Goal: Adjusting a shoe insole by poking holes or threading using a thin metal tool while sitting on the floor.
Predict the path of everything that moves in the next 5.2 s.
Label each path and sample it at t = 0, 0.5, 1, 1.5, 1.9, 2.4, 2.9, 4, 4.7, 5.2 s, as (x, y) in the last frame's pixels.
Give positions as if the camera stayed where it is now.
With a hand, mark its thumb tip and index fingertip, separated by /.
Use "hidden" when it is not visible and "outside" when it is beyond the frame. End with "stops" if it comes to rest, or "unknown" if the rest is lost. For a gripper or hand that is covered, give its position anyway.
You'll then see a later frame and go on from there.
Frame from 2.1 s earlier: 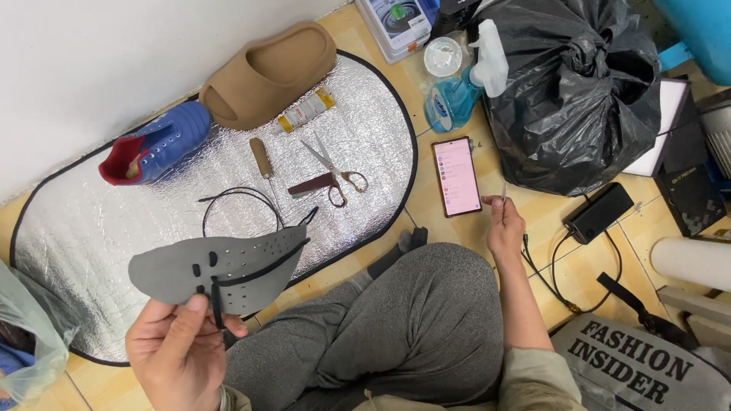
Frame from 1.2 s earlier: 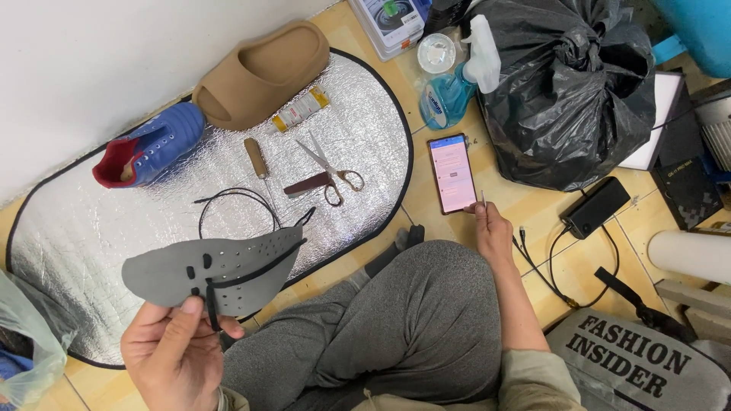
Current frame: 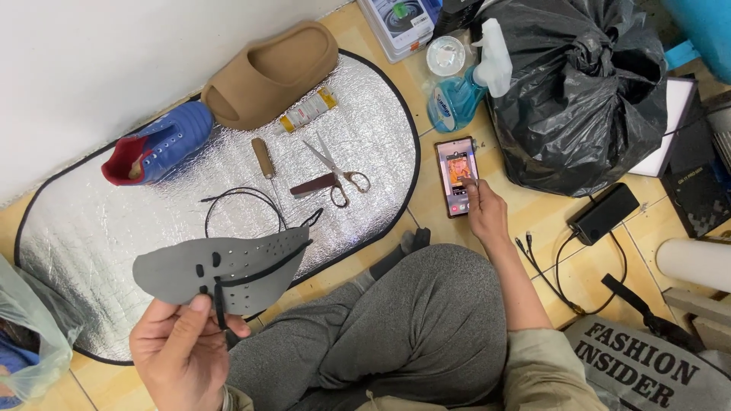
gray perforated insole: (222, 269) (221, 269) (220, 270) (216, 276) (209, 282) (212, 282) (212, 275) (248, 255) (251, 256) (245, 253)
long metal tweezers: (474, 183) (480, 162) (484, 159) (476, 171) (496, 164) (483, 159) (515, 167) (329, 283) (312, 297) (302, 296)
black shoelace: (244, 279) (243, 277) (244, 278) (240, 286) (233, 291) (236, 290) (238, 284) (263, 252) (266, 259) (258, 252)
left hand: (192, 303)/(200, 285) (193, 301)/(199, 281) (193, 303)/(201, 284) (189, 313)/(195, 288) (180, 321)/(187, 297) (185, 317)/(191, 293) (185, 312)/(191, 287) (237, 278)/(248, 265) (236, 285)/(240, 288) (228, 285)/(230, 263)
right hand: (472, 187)/(466, 183) (478, 173)/(474, 175) (481, 166)/(482, 168) (473, 176)/(470, 180) (491, 171)/(484, 174) (482, 169)/(478, 167) (509, 174)/(497, 171) (307, 289)/(304, 273) (289, 295)/(283, 286) (277, 306)/(274, 287)

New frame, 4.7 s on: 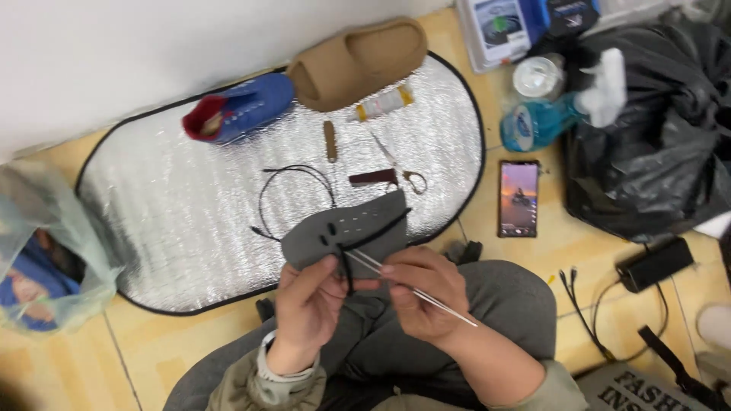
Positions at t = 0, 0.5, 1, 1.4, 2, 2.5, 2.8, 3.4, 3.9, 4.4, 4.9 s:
gray perforated insole: (346, 235) (339, 231) (347, 240) (344, 238) (344, 240) (339, 205) (352, 216) (325, 225) (343, 237) (346, 244) (350, 243)
long metal tweezers: (412, 289) (408, 286) (419, 289) (417, 286) (419, 283) (461, 279) (463, 284) (450, 286) (427, 289) (423, 295) (426, 299)
black shoelace: (360, 241) (351, 233) (363, 236) (362, 237) (363, 237) (368, 235) (307, 235) (348, 241) (362, 240) (369, 249) (371, 257)
left hand: (325, 261)/(333, 264) (319, 259)/(323, 238) (331, 257)/(346, 235) (337, 258)/(353, 242) (345, 263)/(363, 261) (328, 261)/(321, 239) (335, 267)/(324, 272) (318, 248)/(327, 227) (325, 255)/(343, 244) (334, 262)/(348, 253) (339, 266)/(348, 269)
right hand: (389, 282)/(384, 272) (383, 291)/(381, 271) (395, 282)/(394, 267) (394, 277)/(392, 262) (395, 268)/(390, 260) (445, 270)/(436, 257) (440, 274)/(429, 264) (438, 283)/(429, 271) (397, 292)/(393, 277) (392, 295)/(390, 286) (392, 293)/(390, 283)

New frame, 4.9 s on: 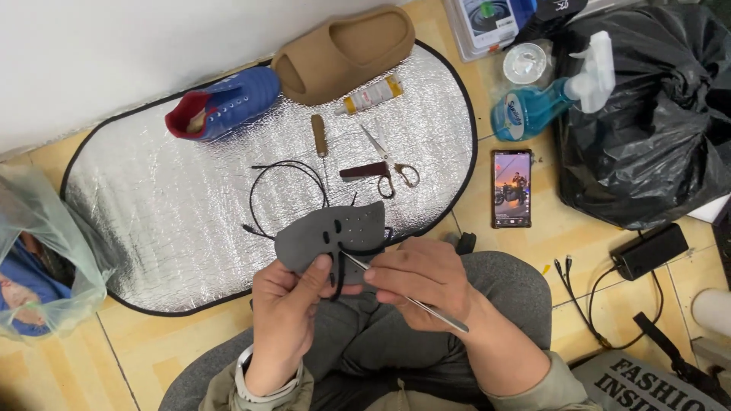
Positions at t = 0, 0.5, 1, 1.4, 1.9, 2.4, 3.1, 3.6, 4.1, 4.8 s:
long metal tweezers: (405, 295) (398, 308) (423, 287) (425, 279) (414, 291) (420, 291) (415, 324) (404, 312) (405, 307) (396, 272)
left hand: (320, 262)/(329, 265) (316, 262)/(327, 260) (327, 268)/(338, 265) (346, 289)/(343, 263) (342, 271)/(339, 266) (325, 259)/(339, 251) (322, 263)/(336, 256) (331, 271)/(342, 262) (336, 275)/(347, 266) (322, 271)/(330, 262)
right hand: (371, 289)/(368, 278) (367, 305)/(365, 289) (383, 284)/(382, 272) (386, 272)/(384, 264) (375, 279)/(376, 272) (386, 277)/(384, 268) (378, 314)/(377, 302) (369, 298)/(369, 292) (367, 291)/(367, 284) (383, 267)/(353, 267)

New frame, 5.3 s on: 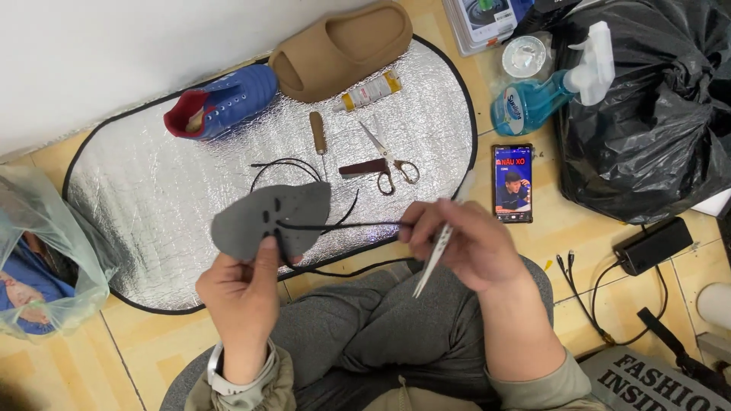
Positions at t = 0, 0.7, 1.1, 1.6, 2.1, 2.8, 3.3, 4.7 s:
gray perforated insole: (273, 220) (295, 224) (320, 239) (326, 245) (329, 247) (329, 252) (332, 255) (333, 264)
long metal tweezers: (441, 242) (448, 243) (403, 298) (400, 302) (403, 304) (405, 317) (403, 320) (397, 324)
black shoelace: (343, 226) (316, 229) (347, 251) (346, 260) (351, 261) (350, 268) (351, 271) (353, 277)
left hand: (271, 245)/(269, 231) (296, 242)/(308, 247) (311, 262)/(322, 250) (316, 271)/(326, 263) (322, 276)/(332, 266) (320, 279)/(330, 272) (322, 281)/(332, 276) (323, 287)/(335, 276)
right hand: (446, 201)/(420, 236) (459, 255)/(411, 224) (379, 311)/(370, 283) (380, 317)/(366, 288) (375, 310)/(363, 289) (384, 330)/(371, 299) (379, 330)/(369, 304) (369, 328)/(359, 307)

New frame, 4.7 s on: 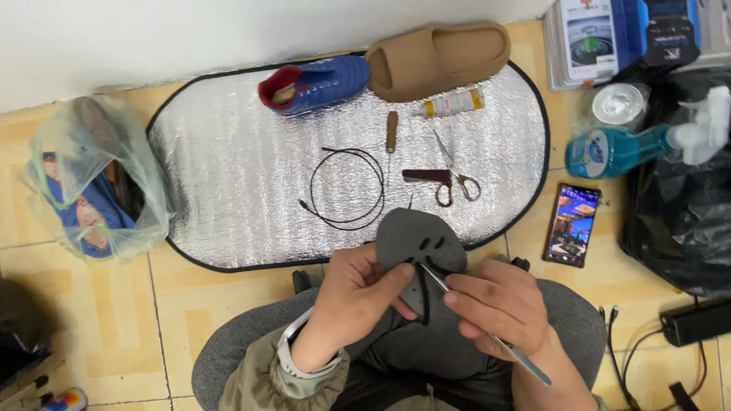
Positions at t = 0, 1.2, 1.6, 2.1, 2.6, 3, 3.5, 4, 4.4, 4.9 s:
gray perforated insole: (421, 253) (415, 250) (416, 251) (415, 250) (417, 253) (417, 241) (400, 220) (417, 212) (428, 215) (422, 221)
long metal tweezers: (487, 325) (494, 330) (494, 330) (494, 332) (494, 333) (494, 321) (487, 286) (503, 282) stops
black shoelace: (440, 271) (431, 269) (431, 270) (432, 268) (435, 272) (437, 258) (412, 212) (431, 216) (440, 218) (434, 226)
left hand: (409, 273)/(420, 266) (399, 270)/(406, 268) (401, 273)/(407, 272) (398, 272)/(405, 270) (403, 276)/(412, 272) (403, 264)/(412, 259) (375, 234)/(399, 211) (407, 253)/(417, 235) (420, 262)/(430, 239) (411, 249)/(427, 241)
right hand: (456, 323)/(446, 300) (467, 338)/(458, 305) (464, 330)/(459, 303) (469, 340)/(457, 307) (466, 334)/(457, 305) (469, 322)/(457, 290) (474, 286)/(458, 266) (490, 282)/(478, 257) (500, 279)/(484, 256) (500, 283)/(484, 259)

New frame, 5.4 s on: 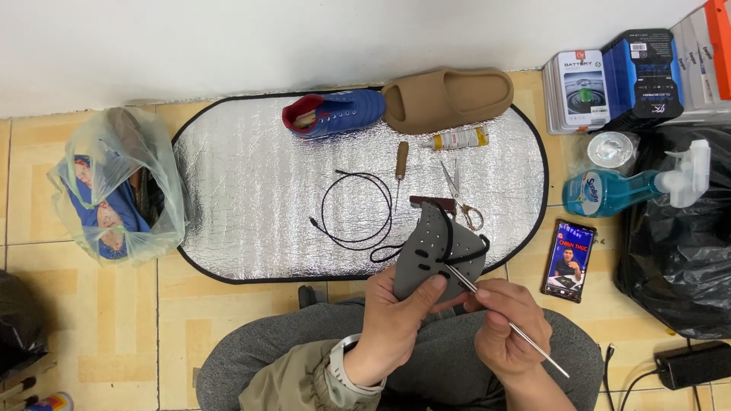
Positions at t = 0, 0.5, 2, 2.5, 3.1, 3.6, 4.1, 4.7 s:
long metal tweezers: (508, 321) (522, 317) (515, 328) (523, 322) (515, 327) (520, 318) (514, 320) (514, 322)
right hand: (489, 308)/(483, 294) (516, 314)/(502, 294) (502, 321)/(491, 303) (522, 321)/(507, 300) (504, 319)/(493, 301) (515, 318)/(497, 298) (498, 311)/(491, 300) (501, 316)/(490, 301)

